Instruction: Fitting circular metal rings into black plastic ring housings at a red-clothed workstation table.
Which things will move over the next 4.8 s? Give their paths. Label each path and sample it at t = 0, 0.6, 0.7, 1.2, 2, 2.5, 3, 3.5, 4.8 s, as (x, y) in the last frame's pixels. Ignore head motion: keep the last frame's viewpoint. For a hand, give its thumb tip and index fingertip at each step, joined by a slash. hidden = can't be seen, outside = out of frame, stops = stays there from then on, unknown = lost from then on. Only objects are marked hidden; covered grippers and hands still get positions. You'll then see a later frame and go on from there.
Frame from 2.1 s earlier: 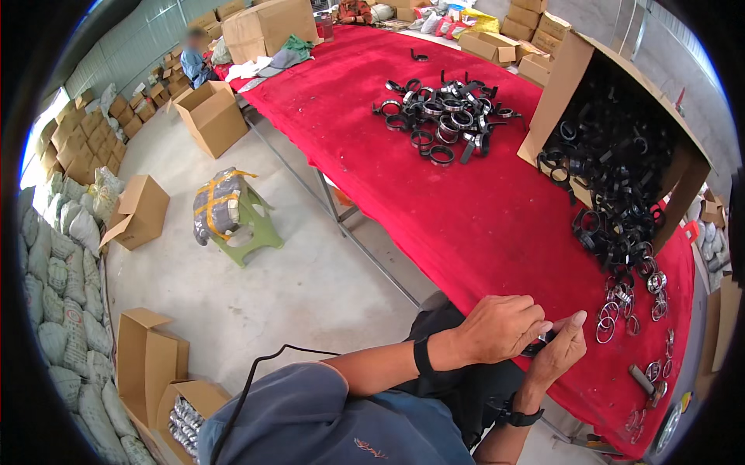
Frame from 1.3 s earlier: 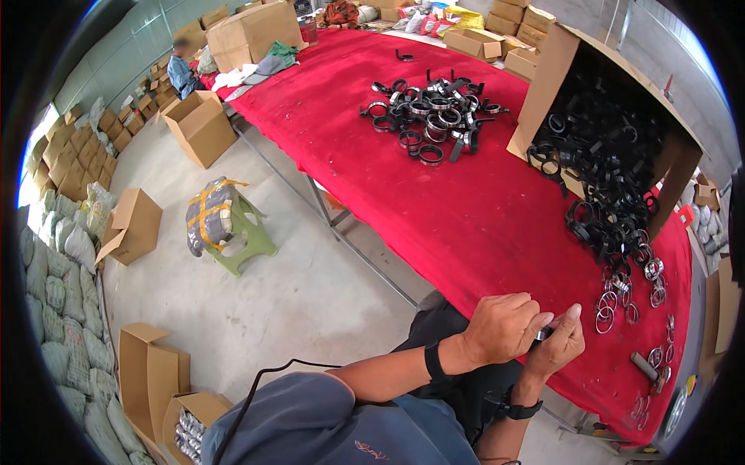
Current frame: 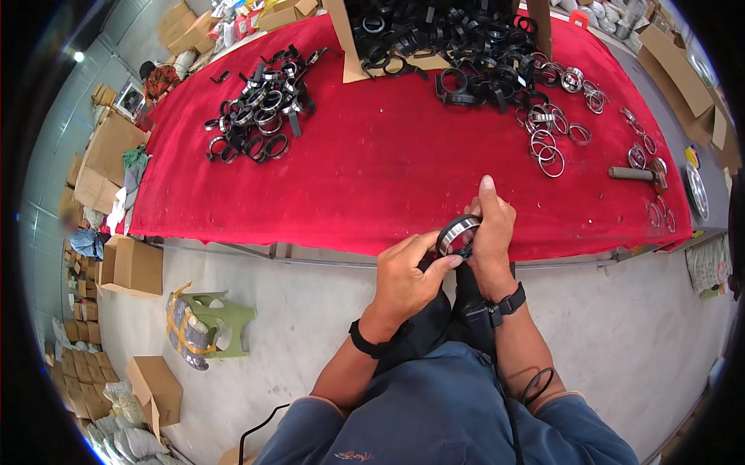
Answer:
black plastic housing with metal ring: (459, 236) (256, 84) (238, 91) hidden hidden hidden hidden hidden hidden
black plastic ring housing: (452, 84) (452, 84) (452, 84) (442, 80) (455, 90) (468, 115) (463, 179) (448, 217) (485, 249)
silver metal ring: (552, 163) (552, 163) (552, 163) (544, 164) (577, 172) (585, 174) (533, 196) (498, 240) (506, 249)
left hand: (456, 258)/(445, 236) (236, 89)/(259, 98) (227, 86)/(229, 96) (441, 106)/(443, 97) (470, 124)/(463, 99) (468, 131)/(451, 110) (430, 160)/(458, 143) (443, 230)/(448, 170) (476, 287)/(490, 213)
right hand: (490, 177)/(475, 216) (552, 174)/(570, 162) (540, 171)/(554, 160) (535, 176)/(545, 165) (581, 174)/(579, 161) (595, 177)/(575, 157) (563, 192)/(529, 155) (525, 263)/(515, 188) (481, 289)/(503, 206)

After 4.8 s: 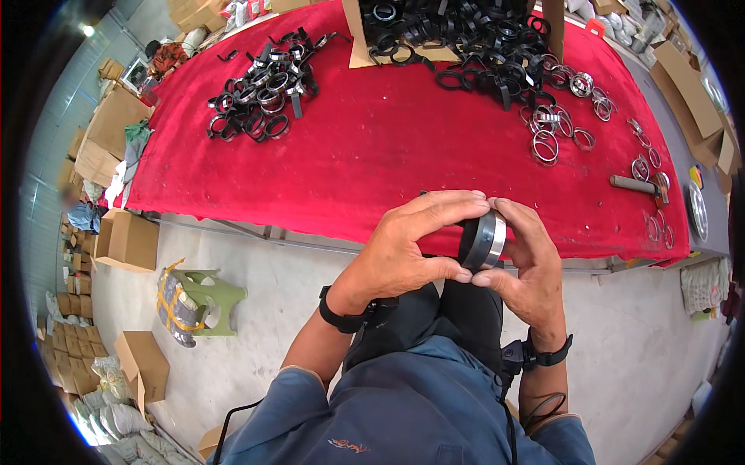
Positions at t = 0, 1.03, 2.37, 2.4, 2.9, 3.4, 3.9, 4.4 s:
black plastic ring housing: (475, 241) (493, 234) (338, 102) (311, 84) hidden hidden hidden hidden
silver metal ring: (495, 241) (493, 239) (335, 100) (307, 82) hidden hidden hidden hidden
black plastic ring housing: (452, 79) (452, 79) (452, 79) (452, 79) (452, 79) (442, 127) (424, 171) (422, 229)
silver metal ring: (545, 146) (545, 146) (545, 146) (545, 146) (545, 146) (567, 162) (553, 201) (511, 253)
silver metal ring: hidden hidden hidden hidden (543, 150) (552, 162) stops
left hand: (464, 281)/(484, 205) (480, 256)/(487, 217) (312, 98)/(329, 104) (282, 84)/(304, 88) (433, 86)/(429, 65) (430, 139)/(422, 127) (410, 165)/(426, 144) (393, 233)/(431, 183)
right hand: (469, 283)/(498, 200) (541, 192)/(518, 219) (563, 206)/(528, 222) (565, 209)/(531, 225) (541, 175)/(560, 160) (550, 169)/(575, 147) (593, 202)/(546, 157) (549, 284)/(517, 196)

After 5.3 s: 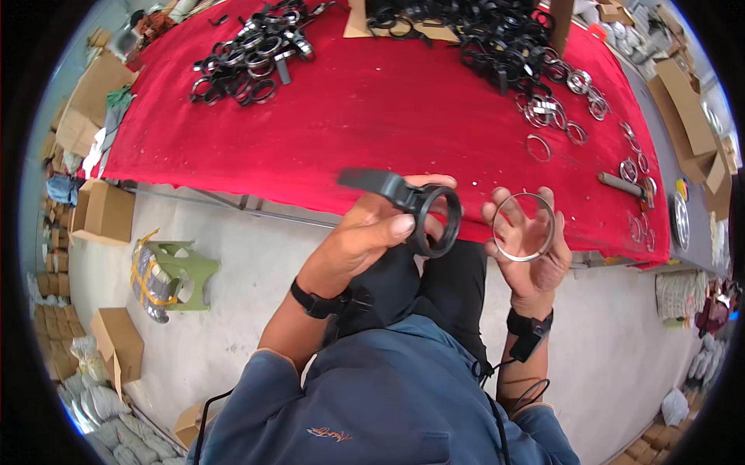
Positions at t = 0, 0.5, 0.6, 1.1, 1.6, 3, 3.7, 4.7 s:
black plastic ring housing: (433, 219) (436, 216) (441, 220) (450, 230) (454, 236) (479, 225) (484, 210) hidden
silver metal ring: (523, 227) (533, 221) (538, 223) (490, 229) (469, 238) (479, 230) (479, 213) hidden
left hand: (410, 223)/(442, 179) (437, 232)/(443, 173) (443, 238)/(450, 177) (453, 254)/(455, 189) (452, 264)/(456, 196) (453, 197)/(449, 210) (451, 181)/(442, 207) (401, 32)/(392, 32)
right hand: (572, 218)/(541, 180) (572, 234)/(529, 173) (574, 220)/(537, 173) (488, 254)/(514, 192) (456, 271)/(479, 208) (539, 187)/(503, 210) (529, 172)/(494, 204) (523, 156)/(547, 144)

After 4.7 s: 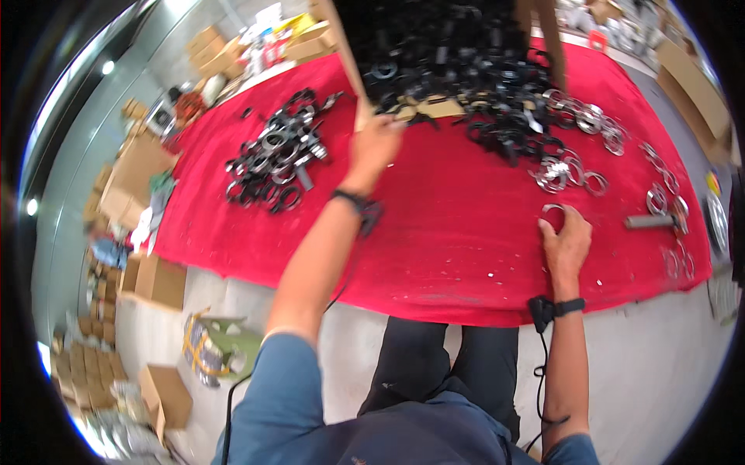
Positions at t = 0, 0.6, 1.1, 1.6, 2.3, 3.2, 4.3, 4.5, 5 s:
silver metal ring: (554, 216) (556, 214) (577, 217) (544, 290) (516, 266) (542, 318) (512, 357) (505, 364) (478, 376)
black plastic ring housing: hidden (494, 129) (442, 130) (423, 227) (447, 260) (415, 307) (487, 341) (488, 348) (490, 354)
left hand: (400, 123)/(393, 122) (507, 144)/(484, 134) (458, 129)/(442, 120) (436, 250)/(421, 207) (437, 285)/(452, 244) (379, 359)/(422, 257) (472, 407)/(472, 309) (472, 408)/(470, 316) (472, 404)/(476, 327)
right hand: (543, 224)/(567, 204) (548, 215)/(569, 205) (586, 211)/(580, 202) (581, 273)/(543, 247) (515, 281)/(534, 255) (582, 326)/(547, 259) (518, 397)/(554, 316) (502, 401)/(547, 343) (477, 398)/(495, 367)

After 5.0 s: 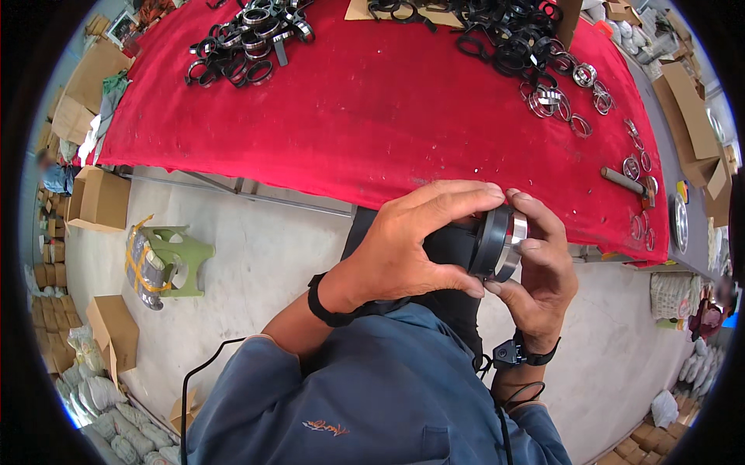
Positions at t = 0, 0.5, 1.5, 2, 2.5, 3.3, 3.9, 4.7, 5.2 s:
silver metal ring: (512, 245) (502, 248) (493, 225) (492, 213) (406, 138) hidden hidden hidden hidden
black plastic ring housing: (491, 243) (480, 247) (483, 231) (486, 219) (410, 146) outside stops
black plastic ring housing: (471, 46) (471, 46) (471, 46) (471, 46) (471, 46) (476, 45) (436, 111) (433, 99) (433, 99)
silver metal ring: (581, 126) (581, 126) (581, 126) (581, 126) (581, 126) (581, 126) (576, 130) (513, 148) (466, 120)
silver metal ring: hidden hidden hidden hidden hidden (587, 122) (579, 129) (525, 148) (531, 172)
left hand: (477, 295)/(499, 195) (472, 298)/(501, 206) (482, 202)/(469, 209) (475, 192)/(466, 206) (397, 126)/(397, 134) (462, 50)/(467, 34) (413, 134)/(408, 122) (495, 188)/(512, 106) (478, 134)/(471, 97)
right hand: (488, 286)/(520, 243) (478, 290)/(508, 243) (545, 198)/(513, 220) (542, 186)/(506, 208) (515, 189)/(492, 193) (525, 171)/(523, 182) (570, 135)/(583, 117) (545, 151)/(514, 128) (544, 164)/(516, 156)

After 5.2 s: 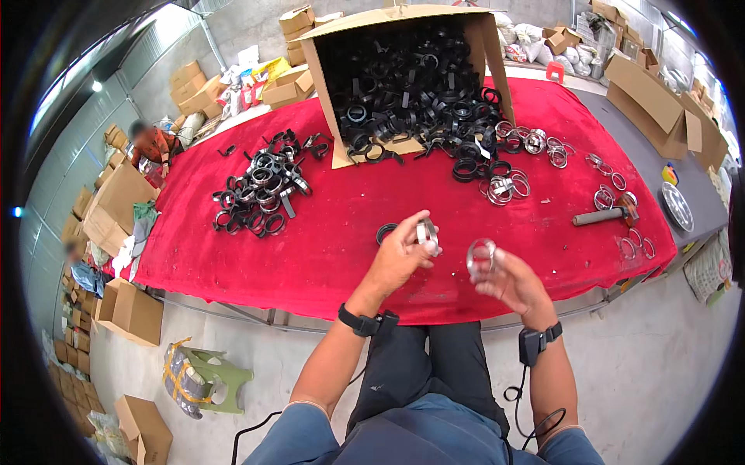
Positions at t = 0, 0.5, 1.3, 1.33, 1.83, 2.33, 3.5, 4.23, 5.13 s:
black plastic ring housing: (388, 235) (388, 235) (398, 234) (399, 234) (396, 237) (402, 287) (399, 294) (398, 303) (401, 312)
silver metal ring: (427, 237) (440, 259) (486, 286) (485, 287) (481, 287) (461, 308) (460, 293) (451, 310) (450, 321)
silver metal ring: (483, 259) (566, 191) hidden hidden hidden hidden hidden hidden hidden
left hand: (435, 246)/(430, 216) (415, 238)/(457, 248) (396, 249)/(385, 219) (398, 248)/(388, 215) (408, 256)/(402, 228) (388, 304)/(408, 255) (374, 286)/(400, 264) (377, 297)/(401, 270) (385, 315)/(402, 279)
right hand: (501, 247)/(480, 248) (474, 263)/(461, 237) (510, 285)/(494, 261) (511, 286)/(494, 263) (521, 280)/(485, 254) (503, 317)/(479, 265) (496, 276)/(468, 264) (488, 292)/(454, 275) (494, 335)/(472, 284)

